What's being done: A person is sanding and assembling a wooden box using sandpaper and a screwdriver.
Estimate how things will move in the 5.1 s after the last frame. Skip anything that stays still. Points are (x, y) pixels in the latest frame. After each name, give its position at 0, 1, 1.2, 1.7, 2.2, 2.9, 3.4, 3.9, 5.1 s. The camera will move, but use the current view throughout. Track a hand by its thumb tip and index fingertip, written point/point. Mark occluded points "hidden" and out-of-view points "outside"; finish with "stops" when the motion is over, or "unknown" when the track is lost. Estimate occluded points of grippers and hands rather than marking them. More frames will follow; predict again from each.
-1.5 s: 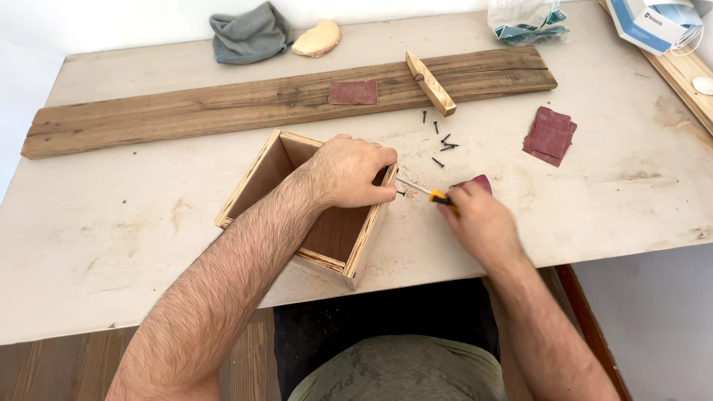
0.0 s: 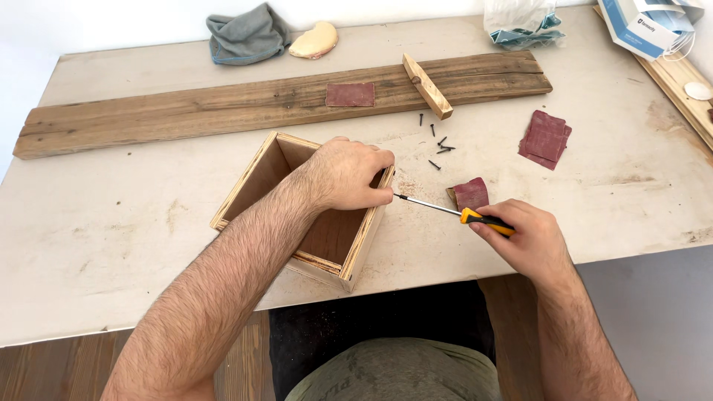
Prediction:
right hand: (476, 222)/(476, 206) (485, 235)/(503, 215) (485, 231)/(495, 215) (487, 239)/(499, 218) (497, 232)/(498, 227) (489, 244)/(506, 221) (491, 239)/(502, 222) (495, 227)/(490, 232) (499, 221)/(491, 233)

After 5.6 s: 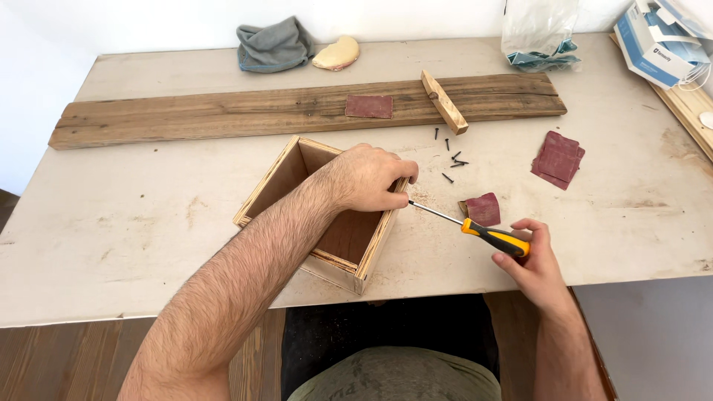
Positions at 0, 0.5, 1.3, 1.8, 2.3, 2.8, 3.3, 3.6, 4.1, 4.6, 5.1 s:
left hand: (404, 199)/(401, 184) (404, 199)/(405, 184) (403, 199)/(404, 185) (405, 199)/(405, 183) (375, 153)/(368, 137) (342, 168)/(319, 150) stops
right hand: (502, 251)/(505, 232) (488, 258)/(505, 233) (500, 252)/(512, 230) (507, 237)/(498, 240) (489, 254)/(498, 228) (490, 259)/(502, 232) (476, 242)/(489, 229) (477, 242)/(474, 227) (478, 236)/(477, 225) (467, 237)/(480, 249) (469, 233)/(482, 235)

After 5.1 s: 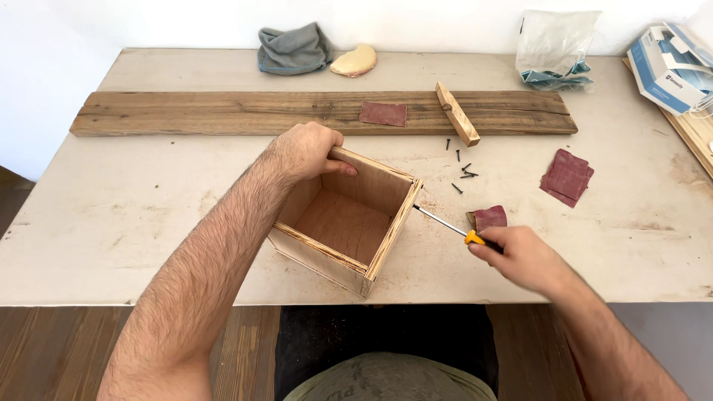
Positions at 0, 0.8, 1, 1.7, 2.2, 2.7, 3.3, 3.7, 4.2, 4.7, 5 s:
open plywood box: (340, 218) (340, 217) (340, 218) (340, 218) (341, 217) (335, 208) (341, 210) (316, 194) (312, 183) (330, 191) (323, 184)
yellow and black screwdriver: (474, 238) (474, 236) (474, 235) (475, 233) (492, 242) (471, 238) stops
left hand: (356, 176)/(333, 159) (357, 176)/(334, 160) (357, 176)/(333, 160) (358, 176)/(332, 160) (359, 176)/(334, 157) (415, 255)/(382, 201) (318, 271)/(327, 250) (267, 259)/(271, 200) (347, 226)/(330, 224) (301, 236)/(293, 213) (340, 243)/(321, 203)
right hand: (474, 244)/(487, 247) (471, 250)/(484, 251) (482, 246)/(491, 235) (478, 246)/(486, 234) (492, 254)/(500, 248) (471, 250)/(481, 238) (473, 255)/(481, 240) (473, 257)/(480, 241) (470, 255)/(480, 238) (475, 256)/(481, 241) (466, 251)/(474, 234)

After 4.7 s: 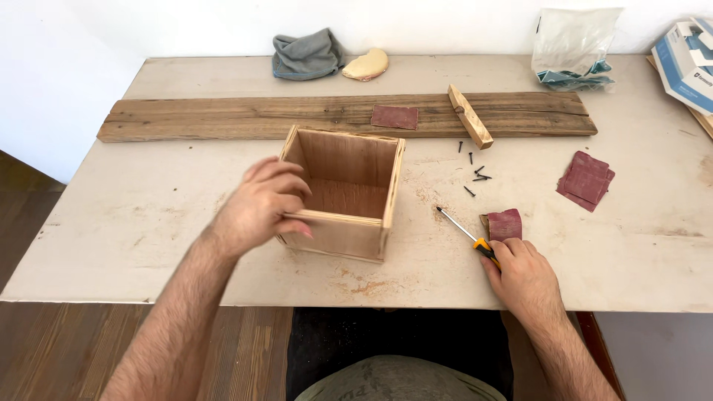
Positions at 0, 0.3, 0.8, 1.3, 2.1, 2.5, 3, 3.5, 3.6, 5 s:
yellow and black screwdriver: (482, 245) (482, 244) (484, 242) (484, 242) (484, 242) (484, 242) (484, 242) (484, 242) (484, 242) (495, 255)
small black screw: (469, 192) (469, 192) (470, 190) (412, 218) (387, 230) stops
left hand: (310, 238)/(303, 215) (349, 245)/(330, 205) (370, 237)/(346, 224) stops
right hand: (487, 260)/(493, 245) (478, 255)/(486, 237) (472, 196)/(476, 193) (421, 226)/(416, 223) (394, 231)/(392, 232) (390, 232)/(386, 226) (389, 229)/(388, 232) (390, 232)/(389, 232) (388, 229)/(388, 235) (507, 262)/(514, 245)

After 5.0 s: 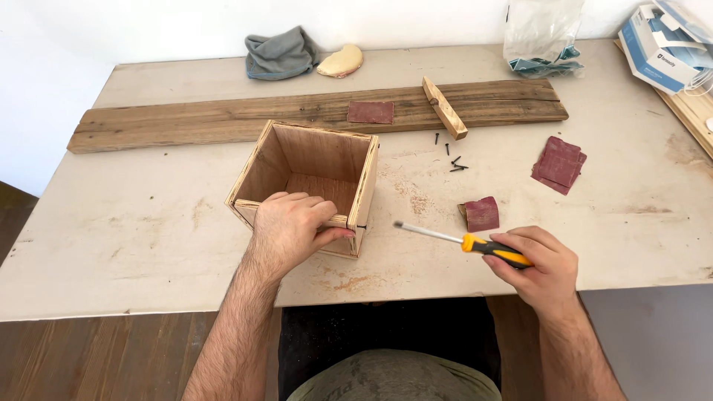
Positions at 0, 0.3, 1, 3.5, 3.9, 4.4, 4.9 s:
yellow and black screwdriver: (471, 243) (449, 239) (445, 230) (441, 236) (441, 232) (438, 228) (437, 234)
left hand: (346, 234)/(328, 222) (346, 234)/(329, 221) (346, 233)/(327, 223) (509, 307)/(516, 297) (356, 235)/(330, 213) (345, 228)/(328, 220) (347, 226)/(325, 222)
right hand: (484, 249)/(490, 232) (468, 243)/(470, 227) (478, 248)/(484, 224) (489, 255)/(492, 230) (484, 253)/(489, 227) (485, 241)/(490, 218) (483, 247)/(483, 227)

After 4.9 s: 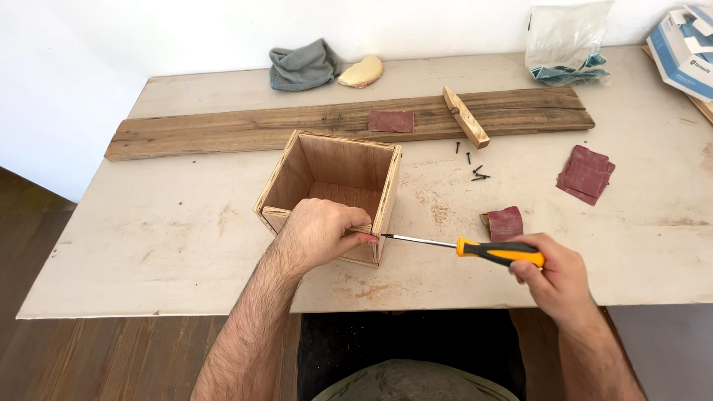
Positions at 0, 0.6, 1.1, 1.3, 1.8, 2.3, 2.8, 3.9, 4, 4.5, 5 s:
yellow and black screwdriver: (466, 246) (466, 245) (464, 247) (465, 246) (463, 244) (462, 248) (462, 245) (459, 245) (459, 248) (460, 248) (491, 238)
left hand: (376, 238)/(354, 233) (376, 238)/(353, 234) (377, 238)/(352, 233) (378, 238)/(352, 234) (377, 238)/(352, 234) (376, 239)/(352, 235) (377, 239)/(354, 234) (378, 240)/(349, 239) (378, 239)/(346, 238) (379, 239)/(347, 236) (369, 242)/(371, 228)
right hand: (513, 260)/(513, 240) (509, 264)/(518, 242) (516, 260)/(511, 242) (511, 264)/(514, 244) (512, 260)/(510, 241) (505, 267)/(509, 249) (508, 263)/(513, 237) (490, 241)/(503, 260) (491, 251)/(502, 261) (485, 257)/(490, 262) (511, 257)/(520, 244)

